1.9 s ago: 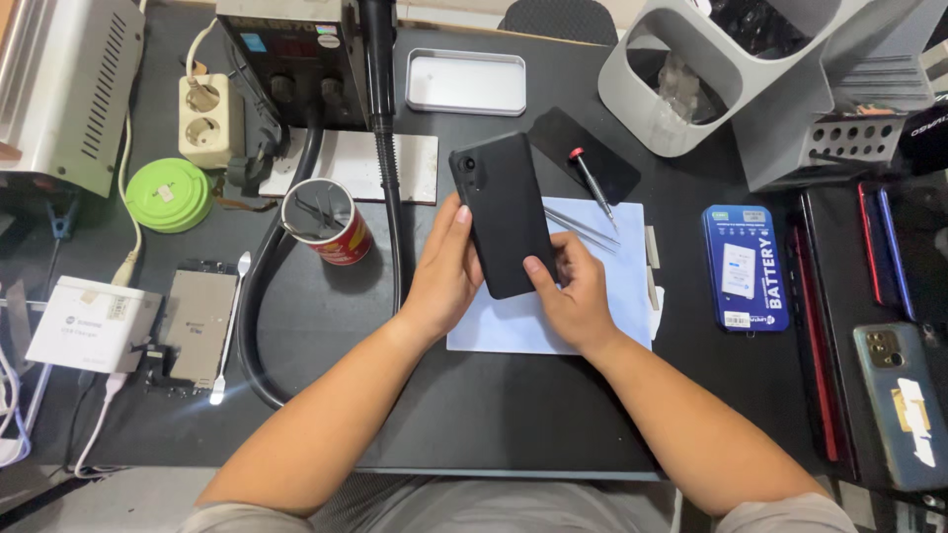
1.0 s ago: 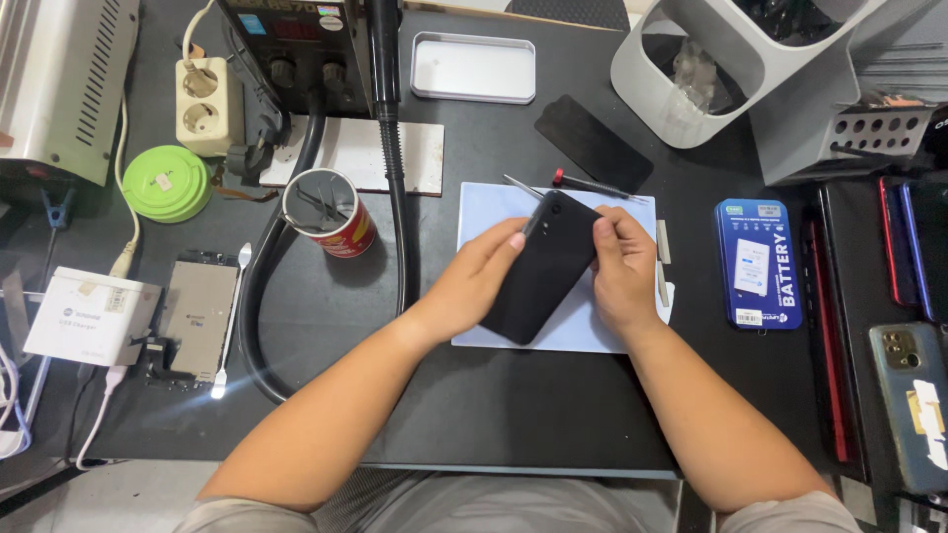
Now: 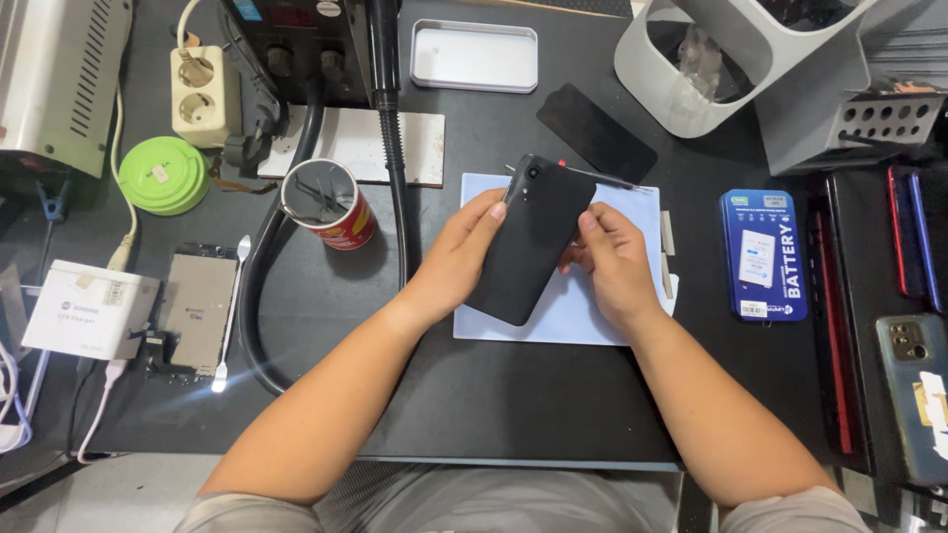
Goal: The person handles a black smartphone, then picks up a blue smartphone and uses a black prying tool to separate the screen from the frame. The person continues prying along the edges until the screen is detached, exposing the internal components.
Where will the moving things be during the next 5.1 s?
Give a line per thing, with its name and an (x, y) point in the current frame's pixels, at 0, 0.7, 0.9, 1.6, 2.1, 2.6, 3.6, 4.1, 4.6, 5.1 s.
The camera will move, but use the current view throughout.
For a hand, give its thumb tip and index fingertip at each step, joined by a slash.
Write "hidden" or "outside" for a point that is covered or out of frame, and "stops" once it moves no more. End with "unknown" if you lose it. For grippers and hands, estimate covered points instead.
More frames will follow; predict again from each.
black smartphone: (530, 240) (523, 217) (532, 211) (570, 186) (567, 184) (553, 194) (607, 163) (604, 173) (549, 242) (549, 242)
left hand: (501, 208)/(527, 199) (480, 194)/(509, 173) (486, 199)/(525, 190) (524, 225)/(545, 201) (515, 223)/(540, 210) (505, 214)/(527, 195) (523, 224)/(543, 201) (547, 264)/(560, 220) (525, 245)/(504, 208) (517, 231)/(500, 208)
right hand: (585, 209)/(564, 221) (550, 251)/(539, 272) (567, 242)/(546, 256) (588, 223)/(569, 207) (596, 217)/(566, 197) (577, 229)/(558, 206) (612, 214)/(596, 192) (612, 212)/(598, 177) (637, 212)/(555, 215) (596, 244)/(599, 231)

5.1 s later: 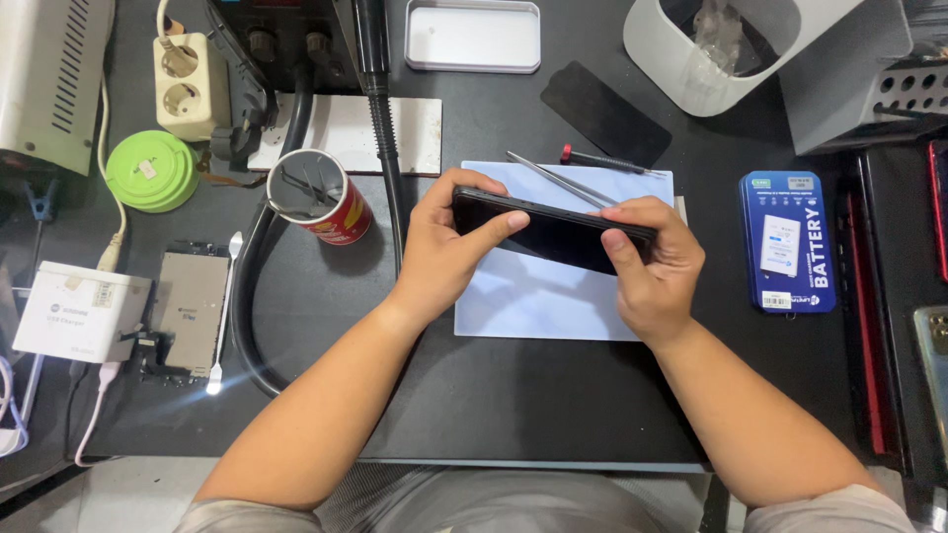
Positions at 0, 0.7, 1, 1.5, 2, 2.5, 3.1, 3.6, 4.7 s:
black smartphone: (554, 232) (551, 233) (558, 234) (555, 219) (552, 226) (556, 214) (568, 224) (556, 229) (557, 235)
left hand: (520, 222)/(502, 197) (521, 216)/(502, 196) (526, 223)/(507, 200) (530, 237)/(509, 217) (532, 248)/(507, 227) (512, 219)/(517, 157) (521, 232)/(518, 189) (534, 256)/(509, 234) (540, 263)/(524, 240)
right hand: (604, 234)/(608, 219) (637, 220)/(619, 206) (594, 229)/(600, 217) (589, 226)/(627, 196) (574, 230)/(605, 219) (579, 242)/(595, 251) (595, 239)/(633, 222) (582, 254)/(615, 236) (589, 265)/(638, 230)

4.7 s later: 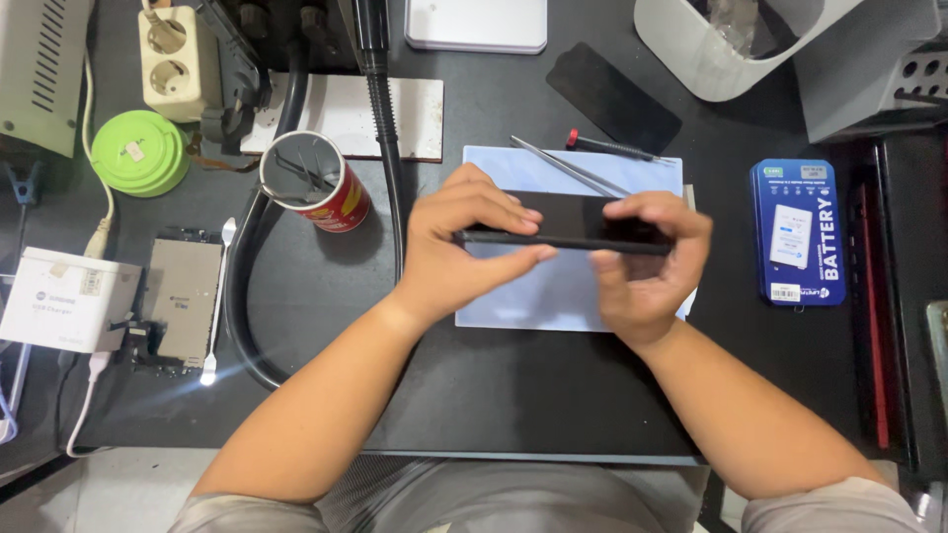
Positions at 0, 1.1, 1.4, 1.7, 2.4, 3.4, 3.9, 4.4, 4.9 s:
black smartphone: (563, 224) (564, 227) (559, 222) (564, 220) (570, 236) (587, 209) (586, 219) (580, 213) (541, 194)
left hand: (544, 253)/(528, 229) (525, 242)/(511, 223) (518, 200)/(503, 189) (498, 182)/(501, 189) (499, 203)/(496, 199) (486, 190)/(528, 148) (500, 226)/(532, 208) (483, 198)/(512, 196) (516, 200)/(531, 169)
right hand: (596, 256)/(647, 219) (660, 266)/(648, 239) (626, 245)/(650, 197) (656, 234)/(658, 183) (664, 263)/(634, 230) (612, 231)/(682, 238) (609, 228)/(677, 231) (595, 229)/(660, 227) (558, 256)/(578, 266)

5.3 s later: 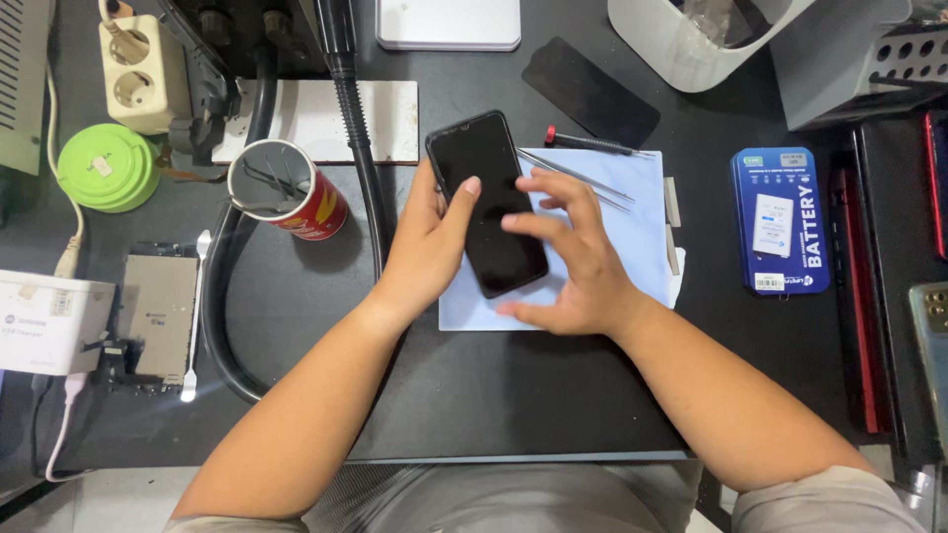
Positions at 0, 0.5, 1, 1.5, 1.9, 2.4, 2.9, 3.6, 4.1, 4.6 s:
black smartphone: (487, 203) (522, 193) (682, 187) (691, 199) (691, 200) (690, 201) (700, 213) stops
blue smartphone: outside outside outside outside outside outside outside outside (572, 253) (533, 230)
left hand: (474, 182)/(470, 149) (512, 216)/(493, 178) (528, 241)/(513, 192) (528, 244)/(521, 205) (529, 244)/(525, 208) (527, 246)/(522, 213) (522, 239)/(514, 206) (524, 231)/(518, 198) (521, 232)/(533, 184) (527, 297)/(534, 198)
right hand: (497, 306)/(508, 223) (506, 259)/(539, 175) (642, 233)/(695, 173) (647, 231)/(694, 179) (646, 229)/(694, 177) (650, 228)/(698, 177) (905, 184)/outside (943, 196)/outside (613, 245)/(551, 245) (575, 224)/(561, 199)

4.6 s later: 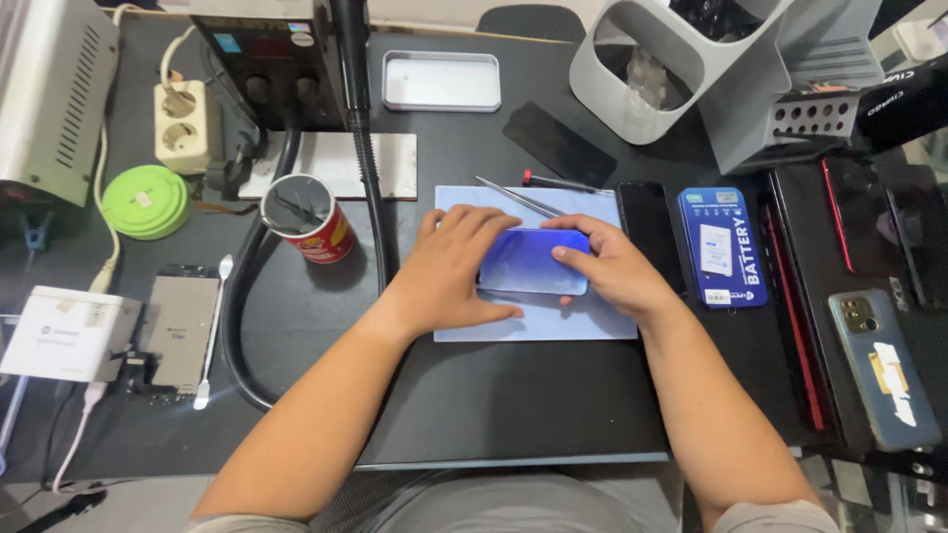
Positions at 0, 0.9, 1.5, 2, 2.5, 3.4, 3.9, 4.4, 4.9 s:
blue smartphone: (515, 261) (500, 269) (500, 263) (496, 265) (495, 266) (513, 253) (517, 232) (496, 233) (466, 217)
left hand: (511, 313)/(515, 225) (505, 308)/(504, 239) (506, 315)/(503, 231) (506, 315)/(508, 235) (500, 231)/(477, 167) (495, 223)/(481, 193) (494, 228)/(493, 208) (486, 216)/(505, 209) (453, 218)/(449, 182)
right hand: (551, 252)/(539, 232) (589, 312)/(614, 271) (548, 356)/(587, 258) (545, 353)/(591, 265) (524, 320)/(528, 238) (519, 303)/(512, 230) (542, 258)/(551, 201) (531, 282)/(519, 258) (488, 302)/(501, 259)

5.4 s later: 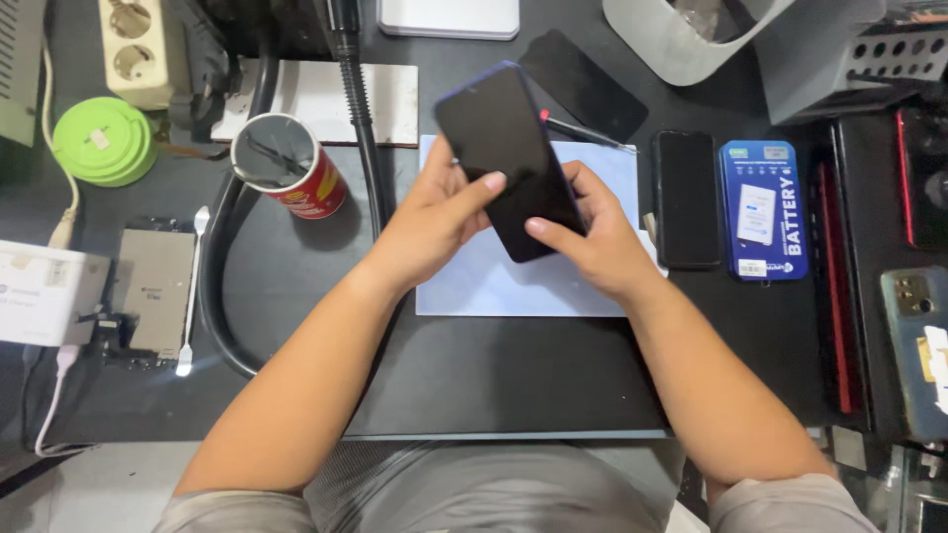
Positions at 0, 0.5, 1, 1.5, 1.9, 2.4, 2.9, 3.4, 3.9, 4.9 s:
blue smartphone: (510, 161) (491, 188) (487, 180) (518, 176) (527, 178) (534, 179) (531, 181) (528, 179) (522, 183) (524, 155)
left hand: (495, 177)/(493, 121) (504, 185)/(488, 144) (480, 168)/(480, 108) (464, 157)/(505, 147) (472, 162)/(506, 150) (473, 161)/(505, 161) (472, 165)/(489, 111) (478, 174)/(469, 84) (503, 181)/(480, 79) (534, 216)/(520, 144)
right hand: (524, 223)/(527, 178) (505, 258)/(504, 190) (505, 274)/(506, 184) (529, 257)/(530, 171) (547, 256)/(539, 173) (559, 254)/(546, 176) (555, 259)/(546, 176) (543, 257)/(544, 171) (561, 253)/(546, 178) (539, 247)/(529, 170)

